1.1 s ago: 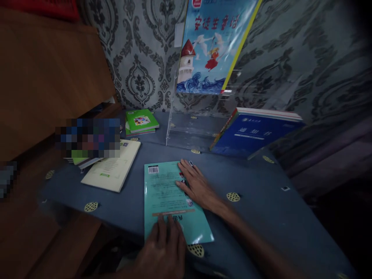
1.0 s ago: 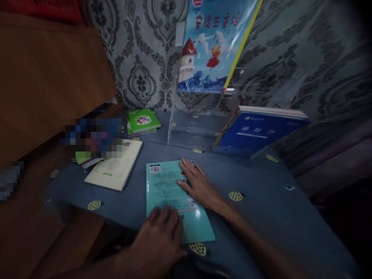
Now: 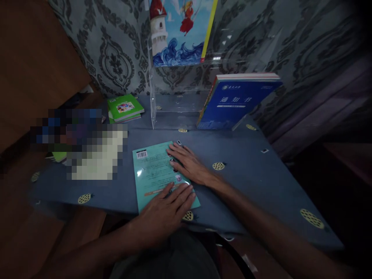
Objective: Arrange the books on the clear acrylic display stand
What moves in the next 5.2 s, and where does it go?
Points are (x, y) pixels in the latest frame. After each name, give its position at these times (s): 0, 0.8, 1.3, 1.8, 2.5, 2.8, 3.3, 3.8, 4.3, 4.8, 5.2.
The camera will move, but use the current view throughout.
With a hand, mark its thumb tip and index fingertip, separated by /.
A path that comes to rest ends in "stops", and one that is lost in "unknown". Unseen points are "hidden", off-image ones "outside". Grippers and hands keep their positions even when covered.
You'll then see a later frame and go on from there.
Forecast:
teal and white Journey to the West book: (162, 176) (161, 177) (159, 182) (159, 174) (171, 167) (173, 170) stops
left hand: (187, 221)/(195, 196) (143, 214)/(155, 200) (141, 220)/(154, 206) (140, 212)/(151, 194) (154, 131)/(151, 130) (151, 142)/(154, 139) (145, 144)/(153, 140) (146, 146)/(153, 141) (162, 146)/(162, 139) (192, 173)/(199, 162) (199, 222)/(214, 208)
right hand: (170, 162)/(165, 151) (198, 220)/(186, 205) (194, 217)/(183, 204) (201, 201)/(198, 180) (188, 170)/(188, 157) (191, 172)/(189, 163) (149, 158)/(144, 149) (158, 155)/(160, 141) (191, 132)/(183, 128) stops

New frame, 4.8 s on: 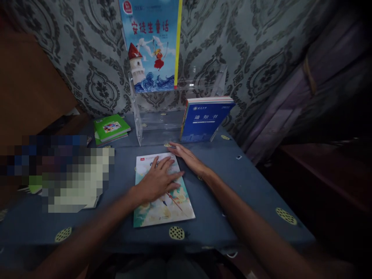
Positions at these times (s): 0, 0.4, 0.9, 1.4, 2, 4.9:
teal and white Journey to the West book: (160, 187) (160, 187) (160, 187) (161, 186) (164, 181) (168, 159)
left hand: (179, 186)/(184, 174) (189, 239)/(202, 221) (165, 217)/(173, 194) (135, 168)/(135, 161) (143, 159)/(150, 158) (128, 152)/(148, 165)
right hand: (176, 145)/(167, 143) (174, 147)/(166, 144) (167, 160)/(163, 152) unknown

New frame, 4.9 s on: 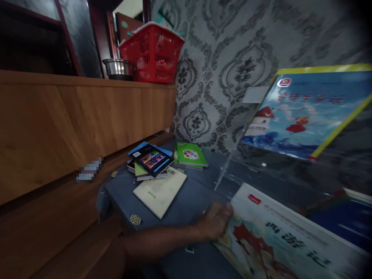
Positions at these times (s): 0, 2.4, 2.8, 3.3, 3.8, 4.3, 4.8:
teal and white Journey to the West book: (276, 252) (263, 249) (266, 242) (335, 136) (340, 100) (309, 121) (296, 122)
left hand: (226, 203)/(232, 229) (235, 211)/(226, 205) (240, 209)/(228, 216) (277, 122)/(261, 134) (293, 89)/(283, 101) (277, 111)/(265, 120) (264, 111)/(255, 119)

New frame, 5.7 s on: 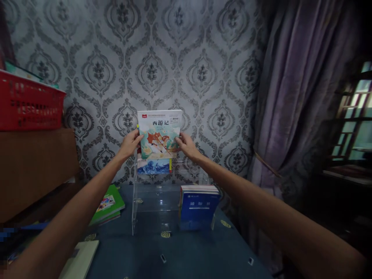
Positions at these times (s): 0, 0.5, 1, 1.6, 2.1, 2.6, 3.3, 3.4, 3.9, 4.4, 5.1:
teal and white Journey to the West book: (159, 136) (157, 142) (154, 148) (153, 152) stops
left hand: (143, 136)/(142, 138) (142, 142)/(141, 144) (140, 145)/(137, 149) (138, 150)/(137, 154) (139, 145)/(139, 145) (141, 145)/(142, 148) (140, 148)/(142, 151) (139, 148)/(142, 152) (140, 150)/(142, 151) (140, 151)/(142, 151) (124, 168)/(126, 169)
right hand: (173, 138)/(172, 136) (170, 144)/(167, 141) (169, 148)/(167, 149) (169, 152)/(167, 155) (167, 150)/(170, 151) (164, 151)/(166, 148) (166, 153)/(167, 148) (166, 153)/(170, 146) (167, 153)/(168, 153) (167, 154)/(167, 153) (168, 168)/(168, 158)

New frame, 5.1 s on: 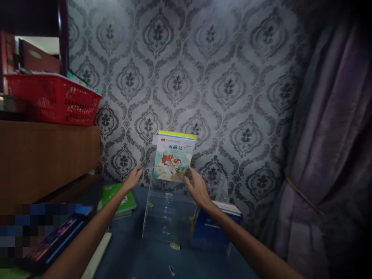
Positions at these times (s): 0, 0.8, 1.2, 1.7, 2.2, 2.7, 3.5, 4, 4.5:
green Journey to the West book: (119, 198) (119, 198) (119, 198) (122, 200) (113, 202) (117, 203) (112, 240) outside outside
left hand: (142, 168)/(144, 169) (128, 211)/(124, 199) (127, 212)/(123, 198) (123, 212)/(122, 204) (121, 214)/(119, 202) (117, 212)/(121, 204) (92, 259)/(106, 238) outside (143, 244)/(147, 237)
right hand: (186, 176)/(186, 166) outside/(138, 276) outside/(143, 278) outside/(141, 275) outside/(139, 276) outside/(137, 277) outside/(141, 261) outside/(138, 272) (163, 267)/(159, 263)

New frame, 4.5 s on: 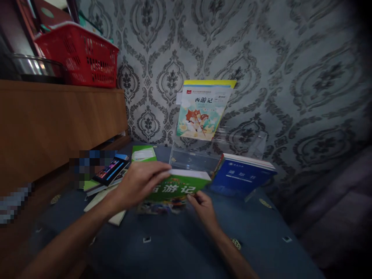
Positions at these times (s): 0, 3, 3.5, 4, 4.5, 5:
green Journey to the West book: (171, 194) (176, 222) stops
left hand: (168, 173)/(172, 171) (159, 194)/(159, 188) (158, 220)/(162, 210) (160, 213)/(162, 213) (161, 219)/(159, 210) (162, 213)/(160, 204)
right hand: (186, 195)/(182, 194) (177, 237)/(183, 219) unknown

